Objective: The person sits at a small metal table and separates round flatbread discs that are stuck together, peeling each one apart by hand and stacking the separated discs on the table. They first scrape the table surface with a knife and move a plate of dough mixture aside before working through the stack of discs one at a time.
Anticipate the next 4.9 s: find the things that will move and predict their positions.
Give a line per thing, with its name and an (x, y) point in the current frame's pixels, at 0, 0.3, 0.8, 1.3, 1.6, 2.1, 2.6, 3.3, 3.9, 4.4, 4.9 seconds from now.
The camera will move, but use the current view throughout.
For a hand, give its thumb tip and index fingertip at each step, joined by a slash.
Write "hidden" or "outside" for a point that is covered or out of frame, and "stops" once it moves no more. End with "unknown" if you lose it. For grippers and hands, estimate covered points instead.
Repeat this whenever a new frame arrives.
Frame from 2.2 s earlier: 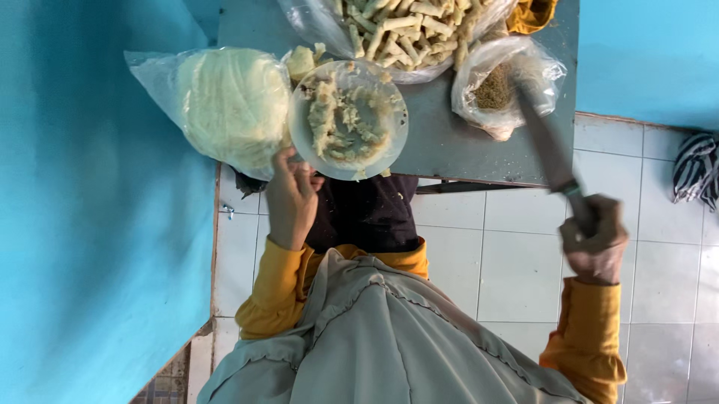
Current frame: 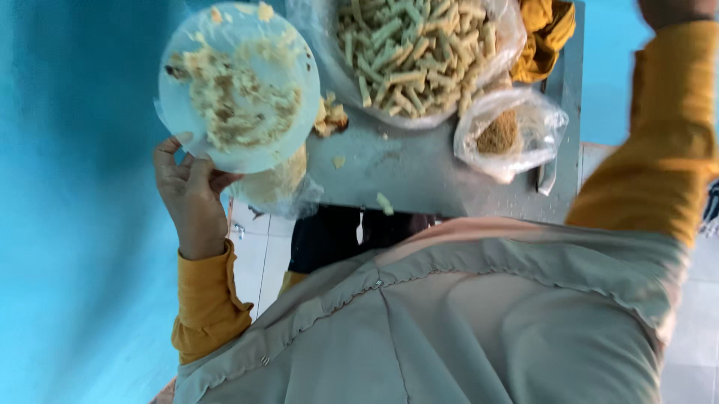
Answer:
kitchen knife: (548, 168) (548, 168) (548, 168) (548, 168) (548, 168) (555, 161) (562, 152) (710, 208) (615, 48) (537, 62) (537, 62)
plastic plate of dough mixture: (238, 88) (229, 117) (231, 143) (248, 146) (293, 141) (337, 164) (409, 185) (579, 174) (561, 143) stops
dark wooden cutting board: hidden (546, 122) (393, 206) (388, 204) (399, 180) (389, 180) stops
clear plastic flatbread bag: (275, 189) (275, 189) (275, 189) (275, 189) (275, 189) (275, 189) (275, 189) (275, 189) (275, 189) (275, 189) (237, 145)
large stack of flatbread discs: (275, 180) (275, 180) (275, 180) (275, 180) (275, 180) (275, 180) (275, 180) (275, 180) (275, 180) (275, 180) (153, 191)
left hand: (205, 156)/(189, 133) (195, 194)/(180, 172) (195, 234)/(181, 211) (208, 222)/(196, 197) (247, 211)/(237, 184) (287, 214)/(280, 189) (361, 223)/(357, 197) (569, 193)/(546, 168) (440, 297)/(444, 269) (238, 220)/(211, 209) (189, 133)/(180, 118)
right hand: (619, 36)/outside (601, 182)/(622, 124) (426, 199)/(415, 169) (397, 262)/(392, 207) (392, 257)/(392, 193) (526, 153)/(567, 128) (550, 161)/(596, 122) (705, 235)/outside (632, 87)/(641, 35) (549, 30)/outside (259, 195)/(246, 133)

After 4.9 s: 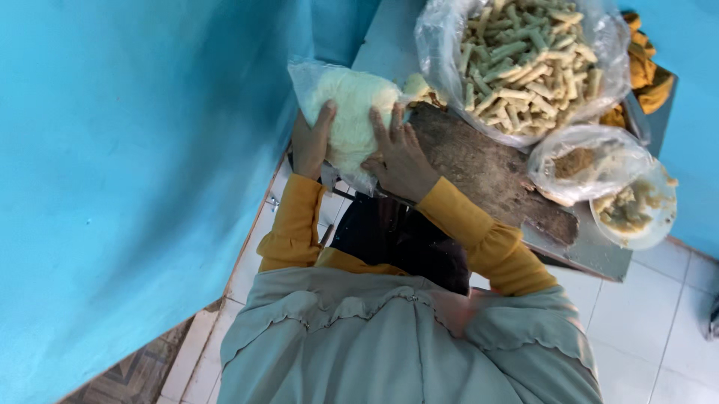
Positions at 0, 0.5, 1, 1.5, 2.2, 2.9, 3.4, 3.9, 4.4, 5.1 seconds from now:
clear plastic flatbread bag: (346, 116) (332, 105) (425, 88) (405, 95) (430, 125) (496, 180) (499, 180) (427, 43) (374, 74) (374, 74)
large stack of flatbread discs: (353, 117) (344, 106) (436, 84) (399, 78) (420, 107) (467, 196) (459, 209) (462, 257) (426, 99) (400, 99)
left hand: (335, 89)/(320, 76) (319, 96)/(307, 78) (383, 75)/(393, 57) (356, 84)/(362, 58) (357, 128)/(377, 93) (503, 121)/(524, 111) (600, 34)/(576, 56) outside (400, 118)/(382, 96) (419, 140)/(392, 73)
right hand: (360, 164)/(374, 104) (392, 141)/(416, 80) (494, 129)/(483, 94) (619, 130)/(610, 129) (493, 169)/(469, 135) (526, 200)/(477, 141) (500, 210)/(462, 158) (502, 268)/(470, 229) (464, 102)/(440, 81) (420, 126)/(417, 86)

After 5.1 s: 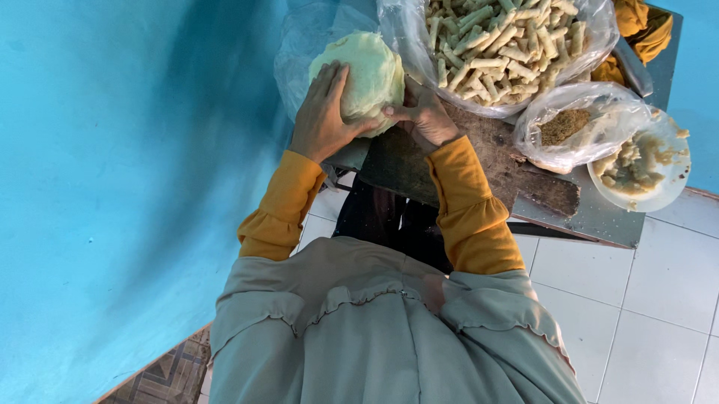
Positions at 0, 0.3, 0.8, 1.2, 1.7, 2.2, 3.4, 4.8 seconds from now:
large stack of flatbread discs: (357, 82) (356, 80) (359, 85) (359, 89) (361, 98) stops
thin bunch of flatbread discs: hidden hidden hidden hidden (346, 64) (424, 27) (428, 65) (372, 43)
left hand: (383, 122)/(347, 56) (367, 98)/(349, 57) (376, 101)/(370, 61) (385, 109)/(378, 66) (362, 98)/(346, 79) (386, 121)/(366, 78) (390, 94)/(381, 68) (202, 37)/(213, 2)
right hand: (378, 107)/(376, 66) (380, 101)/(380, 64) (381, 99)/(377, 65) (391, 103)/(410, 72) (364, 68)/(354, 56) outside (444, 63)/(440, 63) (374, 96)/(367, 76)

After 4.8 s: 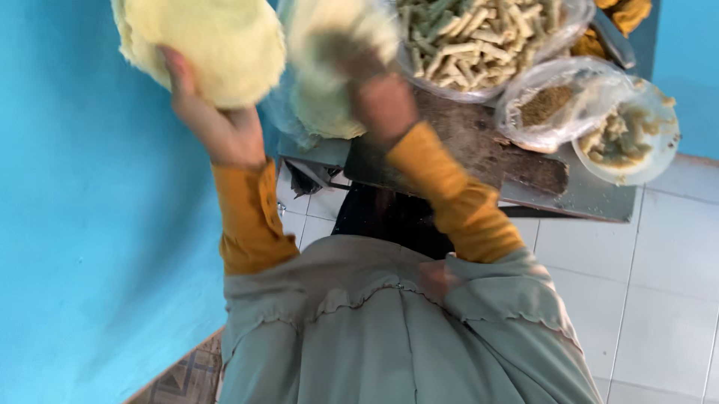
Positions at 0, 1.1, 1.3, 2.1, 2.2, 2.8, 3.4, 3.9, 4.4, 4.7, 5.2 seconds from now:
small stack of flatbread discs: (202, 39) (433, 162) (438, 166) (447, 175) (443, 167) (449, 146) (449, 145) (474, 151) (443, 172) stops
left hand: (162, 52)/(171, 15) (391, 161)/(426, 149) (393, 165)/(430, 156) (426, 183)/(431, 178) (420, 175)/(425, 174) (431, 177)/(434, 176) (445, 191)/(436, 175) (456, 191)/(471, 172) (379, 167)/(425, 152) (381, 181)/(429, 158) (394, 177)/(432, 165)
right hand: (349, 92)/(340, 73) (511, 196)/(512, 183) (495, 195)/(510, 173) (466, 163)/(465, 135) (457, 155)/(459, 127) (450, 183)/(456, 173) (458, 189)/(457, 182) (480, 176)/(490, 157) (495, 174)/(502, 142) (479, 197)/(491, 172) (460, 195)/(457, 191)

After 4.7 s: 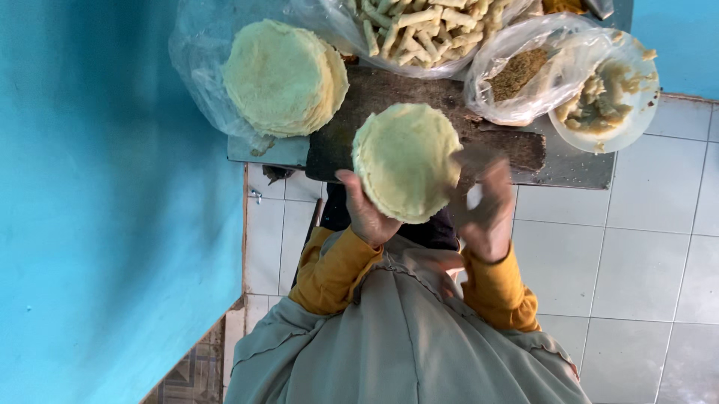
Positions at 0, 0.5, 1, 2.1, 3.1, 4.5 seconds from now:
small stack of flatbread discs: (407, 162) (404, 159) (397, 166) (388, 166) (403, 168) (408, 166)
left hand: (340, 177)/(391, 144) (354, 170)/(394, 151) (364, 175)/(380, 160) (342, 172)/(361, 148) (385, 206)/(349, 131) (410, 195)/(366, 127)
right hand: (445, 187)/(455, 160) (425, 184)/(422, 181) (487, 158)/(480, 141) (473, 167)/(483, 145) (444, 196)/(435, 189) (446, 176)/(436, 166)

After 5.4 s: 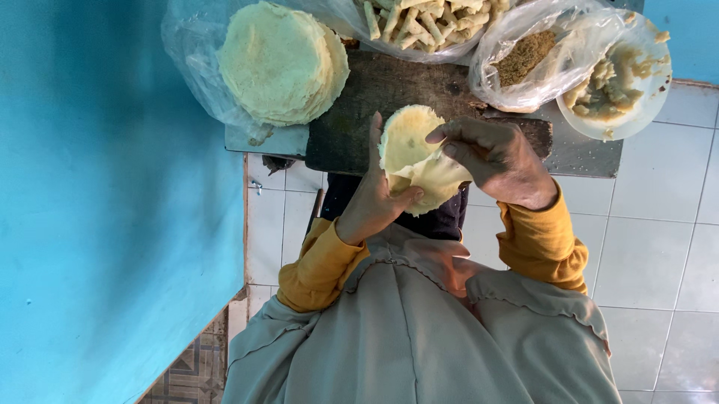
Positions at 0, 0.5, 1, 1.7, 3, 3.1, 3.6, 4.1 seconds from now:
small stack of flatbread discs: (418, 158) (401, 144) (396, 135) (418, 144) (417, 147) (417, 147) (417, 146) (415, 152)
left hand: (422, 190)/(374, 114) (399, 158)/(356, 111) (382, 151)/(374, 134) (409, 173)/(386, 129) (393, 162)/(376, 118) (389, 161)/(368, 117) (391, 164)/(377, 126) (394, 175)/(382, 140)
right hand: (445, 152)/(433, 142) (436, 171)/(435, 158) (434, 197)/(426, 188) (432, 163)/(430, 158) (416, 169)/(414, 166) (417, 170)/(414, 165) (424, 167)/(420, 164) (424, 162)/(432, 155)

